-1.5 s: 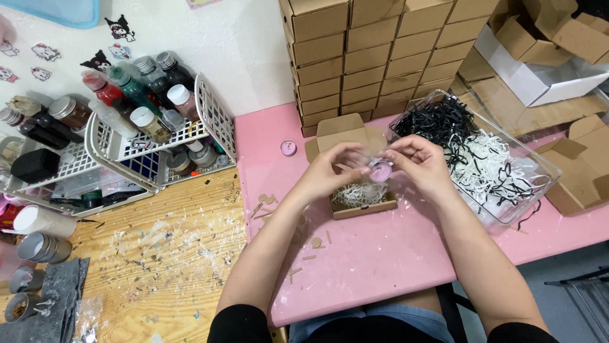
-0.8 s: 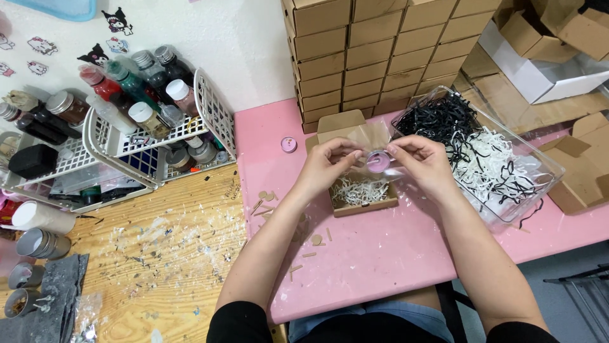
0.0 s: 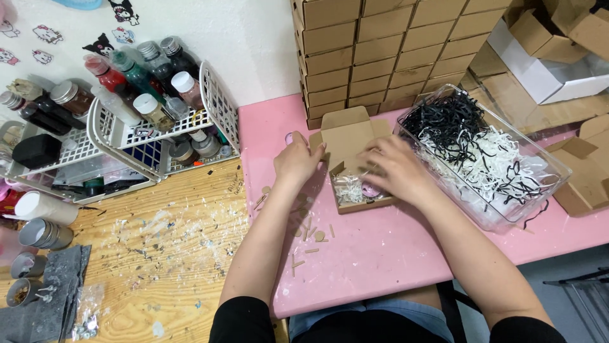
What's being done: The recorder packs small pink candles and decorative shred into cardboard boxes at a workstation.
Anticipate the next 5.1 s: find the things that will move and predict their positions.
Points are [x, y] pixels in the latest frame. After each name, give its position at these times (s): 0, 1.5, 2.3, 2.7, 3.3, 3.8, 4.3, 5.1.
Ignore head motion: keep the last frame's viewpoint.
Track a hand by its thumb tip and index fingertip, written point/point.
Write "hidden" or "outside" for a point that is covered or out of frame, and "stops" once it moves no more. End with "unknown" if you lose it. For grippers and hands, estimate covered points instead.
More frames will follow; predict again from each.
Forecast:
small brown cardboard box: [362, 183] [381, 157] [378, 148] [379, 152] [365, 150] [433, 68] outside outside
pink candle in clear bag: [371, 190] [384, 167] [378, 152] hidden hidden hidden hidden hidden
left hand: [325, 145]/[304, 148] [362, 187]/[344, 130] [354, 162]/[339, 123] [349, 162]/[342, 124] [339, 146]/[343, 136] [315, 129]/[315, 111] [326, 127]/[311, 105] [385, 187]/[393, 177]
right hand: [360, 183]/[359, 164] [412, 137]/[408, 135] [422, 132]/[415, 120] [426, 141]/[407, 133] [374, 164]/[374, 147] [438, 109]/[463, 87] outside [554, 192]/[561, 185]

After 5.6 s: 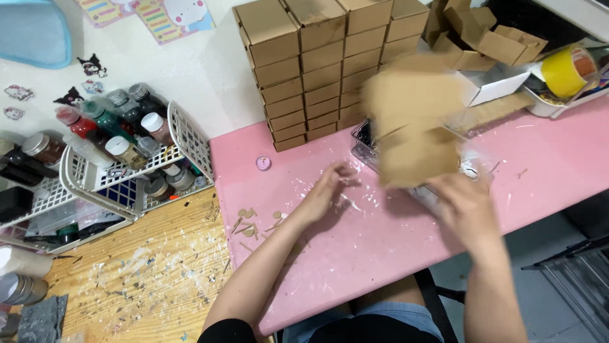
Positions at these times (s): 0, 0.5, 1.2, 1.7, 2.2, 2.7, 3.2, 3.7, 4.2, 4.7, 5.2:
small brown cardboard box: [417, 148] [330, 190] [340, 193] [340, 193] [340, 193] [340, 193] [340, 193] [340, 193] [340, 193] [340, 193] [334, 214]
bunch of black paper shred: hidden hidden hidden [418, 126] [431, 122] [497, 56] [446, 56] [461, 48] [448, 33] [360, 141] [344, 203]
left hand: [342, 176]/[353, 167] [303, 160]/[291, 144] [380, 172]/[379, 154] [417, 149]/[416, 132] [403, 145]/[403, 140] [413, 143]/[408, 135] [437, 147]/[410, 93] [464, 131]/[434, 115] [440, 152]/[444, 135] [301, 191]/[311, 178] [331, 227]/[332, 191]
right hand: [439, 196]/[430, 182] [356, 219]/[346, 207] [410, 141]/[422, 113] [434, 136]/[432, 128] [456, 120]/[451, 112] [565, 46]/[545, 33] [492, 35]/[487, 20] [501, 25]/[496, 18] [496, 3]/[488, 3] [384, 123]/[375, 115] [357, 190]/[351, 183]

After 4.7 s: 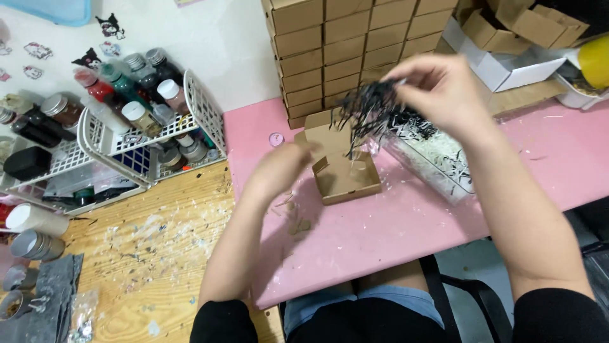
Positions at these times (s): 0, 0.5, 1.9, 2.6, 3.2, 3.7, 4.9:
small brown cardboard box: [344, 173] [337, 180] [335, 168] [335, 166] [335, 166] [329, 167] [320, 178]
clear plastic bag: hidden hidden hidden hidden [447, 85] [484, 107] [337, 182]
bunch of black paper shred: [369, 107] [341, 176] [344, 171] [346, 170] [345, 170] [336, 166] [316, 187]
left hand: [307, 158]/[318, 146] [334, 196]/[337, 161] [343, 187]/[340, 186] [345, 186]/[342, 177] [345, 188]/[345, 182] [340, 185]/[339, 180] [331, 169]/[329, 174]
right hand: [396, 88]/[387, 79] [363, 162]/[357, 156] [475, 179]/[489, 163] [457, 142]/[463, 120] [455, 97]/[465, 86] [481, 82]/[484, 81] [348, 166]/[346, 138]

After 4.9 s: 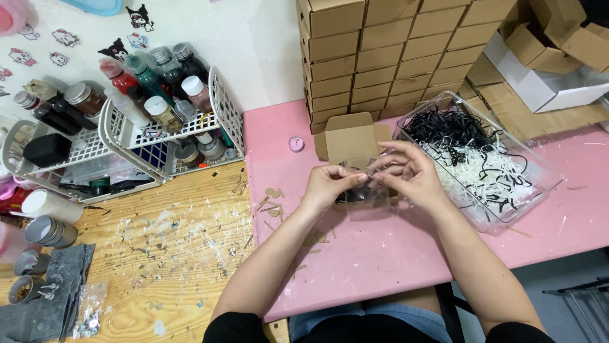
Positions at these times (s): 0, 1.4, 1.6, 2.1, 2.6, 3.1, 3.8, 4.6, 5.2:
pink tealight candle: [296, 144] hidden hidden hidden hidden hidden hidden [388, 117] [383, 130]
clear plastic bag: [366, 191] [363, 172] [359, 170] [363, 180] [360, 184] [337, 191] [325, 174] [383, 187] [368, 179]
left hand: [360, 176]/[357, 181] [364, 146]/[366, 136] [353, 142]/[365, 135] [367, 151]/[363, 139] [359, 152]/[349, 145] [318, 160]/[314, 155] [319, 144]/[314, 149] [379, 174]/[378, 166] [376, 169]/[374, 161]
right hand: [381, 175]/[380, 146] [375, 159]/[376, 151] [377, 156]/[375, 147] [378, 158]/[380, 147] [362, 54]/outside [306, 128]/[301, 141] [300, 139]/[295, 141] [392, 136]/[380, 101] [395, 148]/[375, 118]

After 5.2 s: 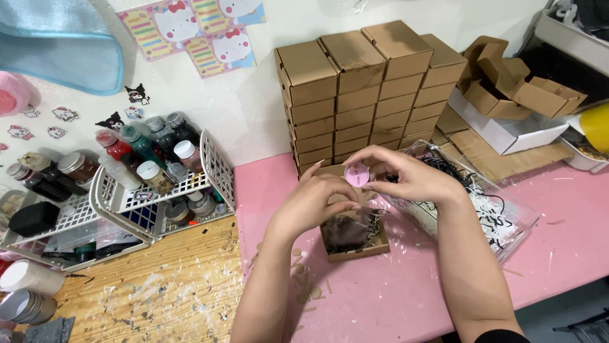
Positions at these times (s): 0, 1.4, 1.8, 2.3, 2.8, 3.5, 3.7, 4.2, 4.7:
small brown cardboard box: [353, 232] [353, 232] [353, 232] [353, 232] [353, 232] [349, 232] [349, 231] [344, 222] [356, 222]
pink tealight candle: [357, 174] [356, 202] [400, 180] [391, 188] [361, 224] [356, 229] [356, 224] [350, 218] [361, 220]
clear plastic bag: [350, 221] [357, 193] [400, 172] [397, 177] [345, 224] [342, 231] [343, 229] [339, 223] [349, 224]
bunch of black paper shred: [350, 236] [350, 236] [350, 236] [358, 238] [341, 237] [345, 224] [344, 223] [336, 217] [347, 220]
left hand: [356, 211]/[354, 203] [345, 185]/[340, 182] [362, 199]/[360, 182] [368, 222]/[371, 218] [310, 201]/[309, 189] [324, 213]/[294, 196] [323, 216]/[297, 196] [311, 212]/[295, 192] [347, 258]/[306, 186]
right hand: [371, 190]/[349, 164] [359, 199]/[346, 179] [405, 179]/[401, 166] [400, 185]/[404, 164] [358, 213]/[346, 206] [351, 235]/[347, 210] [354, 237]/[353, 197] [362, 200]/[362, 192] [373, 194]/[384, 177]

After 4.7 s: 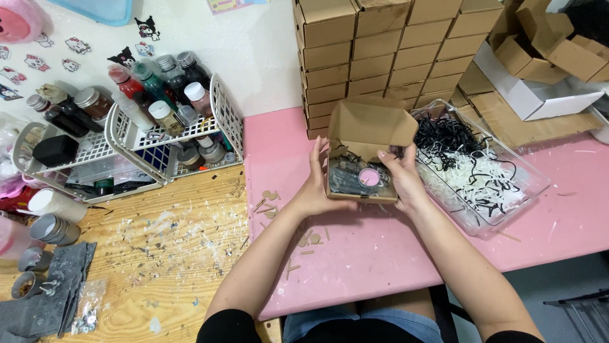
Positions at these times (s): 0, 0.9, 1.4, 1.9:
small brown cardboard box: [364, 171] [356, 158] [361, 164] [352, 167]
pink tealight candle: [369, 177] [363, 162] hidden hidden
clear plastic bag: [356, 180] [349, 164] hidden hidden
bunch of black paper shred: [354, 175] [346, 164] hidden hidden
left hand: [351, 213]/[316, 138] [344, 177]/[316, 139] [345, 179]/[327, 142] [337, 170]/[325, 141]
right hand: [384, 153]/[398, 136] [407, 148]/[387, 135] [405, 152]/[382, 143] [366, 167]/[366, 152]

